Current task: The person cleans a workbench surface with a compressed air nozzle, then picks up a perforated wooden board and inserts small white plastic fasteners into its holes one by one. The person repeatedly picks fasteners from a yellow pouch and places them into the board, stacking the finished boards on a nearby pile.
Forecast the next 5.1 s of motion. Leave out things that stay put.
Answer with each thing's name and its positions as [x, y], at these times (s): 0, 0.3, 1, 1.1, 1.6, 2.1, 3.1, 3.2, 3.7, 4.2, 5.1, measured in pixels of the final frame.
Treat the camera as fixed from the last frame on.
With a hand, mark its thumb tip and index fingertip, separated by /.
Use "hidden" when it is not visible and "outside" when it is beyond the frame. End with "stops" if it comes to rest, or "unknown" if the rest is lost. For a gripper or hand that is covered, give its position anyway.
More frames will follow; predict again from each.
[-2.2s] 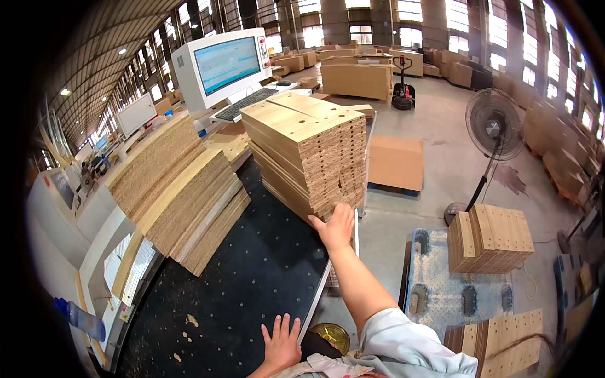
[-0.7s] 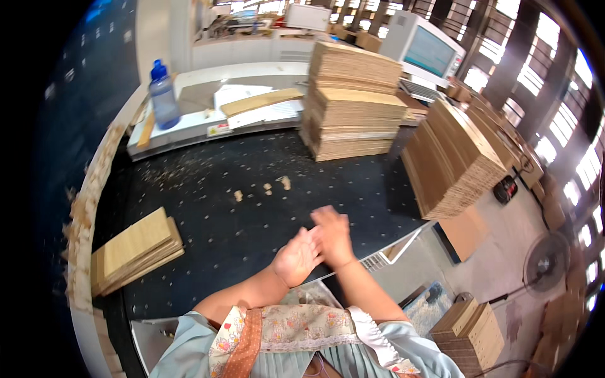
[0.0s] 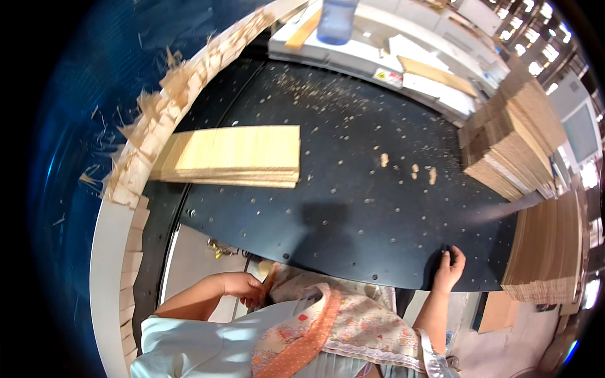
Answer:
brass compressed air gun: [219, 249] [217, 254] [234, 271] [303, 275] [367, 274] [263, 259] [204, 147] [188, 136] [281, 227] [317, 267] [236, 258]
left hand: [260, 296]/[262, 300] [228, 269]/[216, 263] [244, 285]/[255, 270] [294, 286]/[305, 274] [340, 280]/[337, 266] [248, 273]/[238, 262] [195, 176]/[183, 160] [177, 161]/[169, 151] [249, 238]/[242, 222] [277, 265]/[268, 247] [207, 257]/[220, 254]
right hand: [446, 253]/[452, 247] [450, 254]/[454, 250] [442, 252]/[446, 248] [446, 251]/[450, 247] [455, 263]/[462, 259] [455, 265]/[463, 260] [452, 267]/[460, 261] stops

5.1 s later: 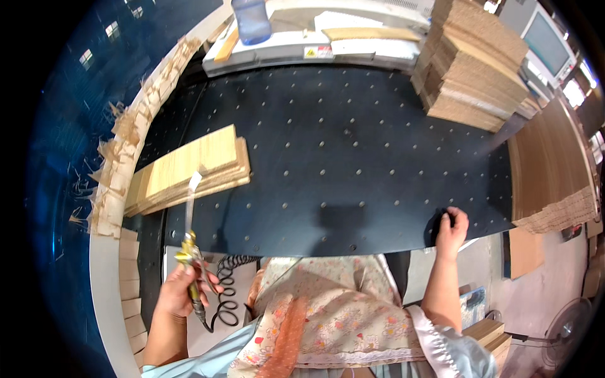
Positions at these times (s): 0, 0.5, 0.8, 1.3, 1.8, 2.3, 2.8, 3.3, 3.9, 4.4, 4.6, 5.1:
brass compressed air gun: [189, 250] [66, 314] [189, 272] [215, 264] [223, 261] [223, 261] [223, 261] [223, 261] [223, 261] hidden hidden hidden
left hand: [184, 264]/[198, 261] [62, 300]/[58, 269] [204, 278]/[198, 270] [235, 273]/[235, 274] [258, 272]/[263, 275] [280, 288]/[291, 285] [286, 286]/[298, 280] [291, 282]/[302, 279] [292, 271]/[302, 268] [328, 253]/[334, 251] [335, 242]/[359, 227] [286, 266]/[306, 249]
right hand: [446, 216]/[450, 210] [449, 214]/[451, 207] [450, 215]/[453, 209] [457, 214]/[460, 209] [444, 211]/[448, 207] [441, 212]/[445, 208] [442, 213]/[446, 208] [442, 214]/[446, 210] [441, 216]/[445, 211] [450, 231]/[453, 229] [393, 278]/[390, 277] [331, 285]/[333, 286]

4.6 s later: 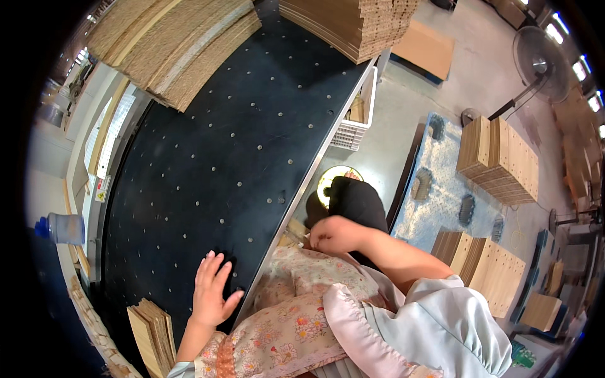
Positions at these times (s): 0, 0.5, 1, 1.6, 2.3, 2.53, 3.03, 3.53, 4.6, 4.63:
yellow sticker sheet: [105, 156] [105, 156] [105, 156] [105, 156] [105, 156] [105, 156] [105, 156] [105, 156] [111, 169] [122, 187]
left hand: [237, 292]/[230, 267] [247, 330]/[240, 309] [220, 322]/[230, 303] [247, 305]/[241, 285] [239, 301]/[238, 282] [246, 308]/[245, 290] [227, 281]/[211, 266] [125, 172]/[124, 172] [116, 211]/[119, 194] [126, 214]/[130, 197]
right hand: [318, 245]/[316, 246] [315, 275]/[319, 271] [331, 255]/[335, 251] [340, 211]/[343, 206] [325, 193]/[330, 190] [311, 206]/[316, 201] [343, 172]/[342, 161] [312, 160]/[313, 156] [302, 175]/[296, 164] [301, 174]/[295, 164]

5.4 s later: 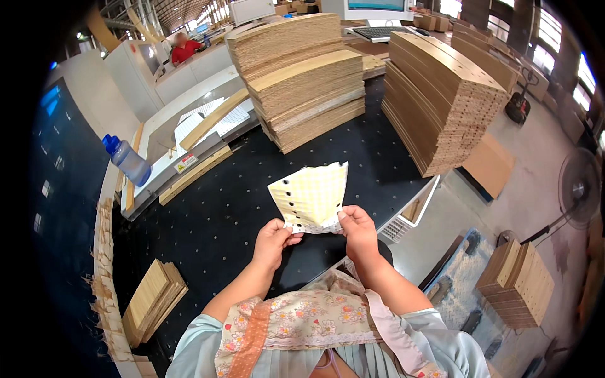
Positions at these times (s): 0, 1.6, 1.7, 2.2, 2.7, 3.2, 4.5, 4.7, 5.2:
yellow sticker sheet: [310, 198] [348, 212] [346, 212] [325, 211] [330, 197] [330, 200] [335, 200] [330, 204] [331, 205]
wooden board with drilled holes: [194, 175] [202, 180] [204, 178] [220, 184] [249, 244] stops
plain light wooden board: [145, 298] [145, 298] [145, 298] [145, 298] [145, 298] [151, 294] [148, 214] stops
left hand: [289, 229]/[290, 227] [186, 207]/[175, 208] [189, 199]/[175, 195] [215, 192]/[209, 194] [185, 265]/[169, 237] [156, 322]/[141, 286] [161, 202]/[162, 209] [160, 202]/[159, 212] [156, 205]/[156, 211]
right hand: [337, 215]/[334, 213] [371, 233]/[369, 225] [371, 233]/[370, 224] [359, 235]/[356, 226] [355, 225]/[351, 216] stops

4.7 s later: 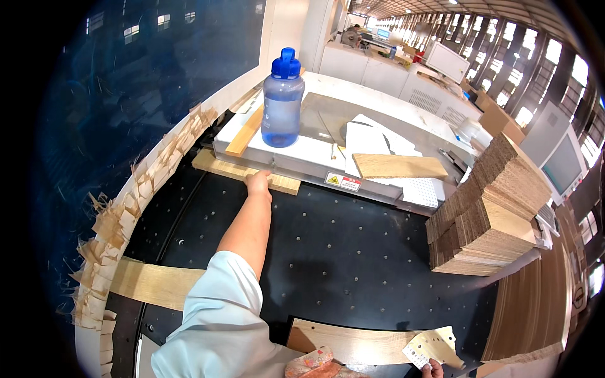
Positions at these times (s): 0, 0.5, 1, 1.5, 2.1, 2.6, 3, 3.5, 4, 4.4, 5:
yellow sticker sheet: [432, 348] [430, 348] [423, 348] [424, 345] [428, 370] outside outside outside outside outside outside
plain light wooden board: [244, 173] [243, 173] [243, 173] [246, 172] [253, 235] stops
left hand: [269, 172]/[254, 175] [262, 170]/[252, 171] [258, 160]/[251, 169] [256, 160]/[254, 166] [409, 370]/[440, 355] outside outside outside outside outside outside
right hand: [428, 365]/[429, 360] [426, 367]/[428, 360] [424, 366]/[425, 360] [414, 367]/[419, 361] [430, 372]/[438, 365] outside outside outside outside outside outside

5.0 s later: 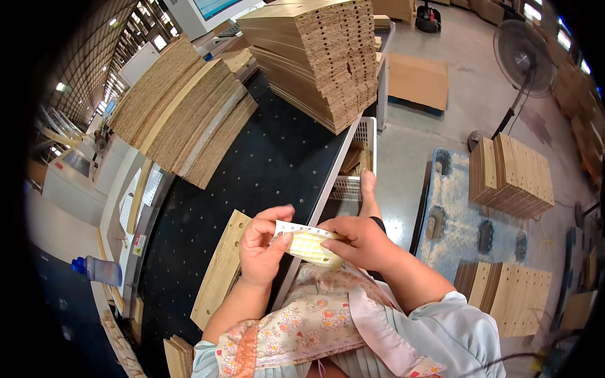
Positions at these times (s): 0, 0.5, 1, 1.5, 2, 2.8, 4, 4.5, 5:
yellow sticker sheet: [308, 245] [318, 254] [338, 201] [354, 172] [353, 171] [353, 172] [340, 193] stops
left hand: [290, 234]/[282, 231] [292, 229]/[296, 227] [326, 175]/[323, 177] [341, 153]/[337, 155] [344, 151]/[340, 154] [341, 155]/[338, 157] [332, 172]/[332, 171] stops
right hand: [326, 249]/[320, 231] [333, 241]/[331, 234] [358, 186]/[359, 177] [371, 159]/[371, 151] [364, 158]/[364, 154] [362, 157]/[363, 151] [362, 119]/[364, 118] [358, 116]/[360, 115] [360, 114]/[364, 113]

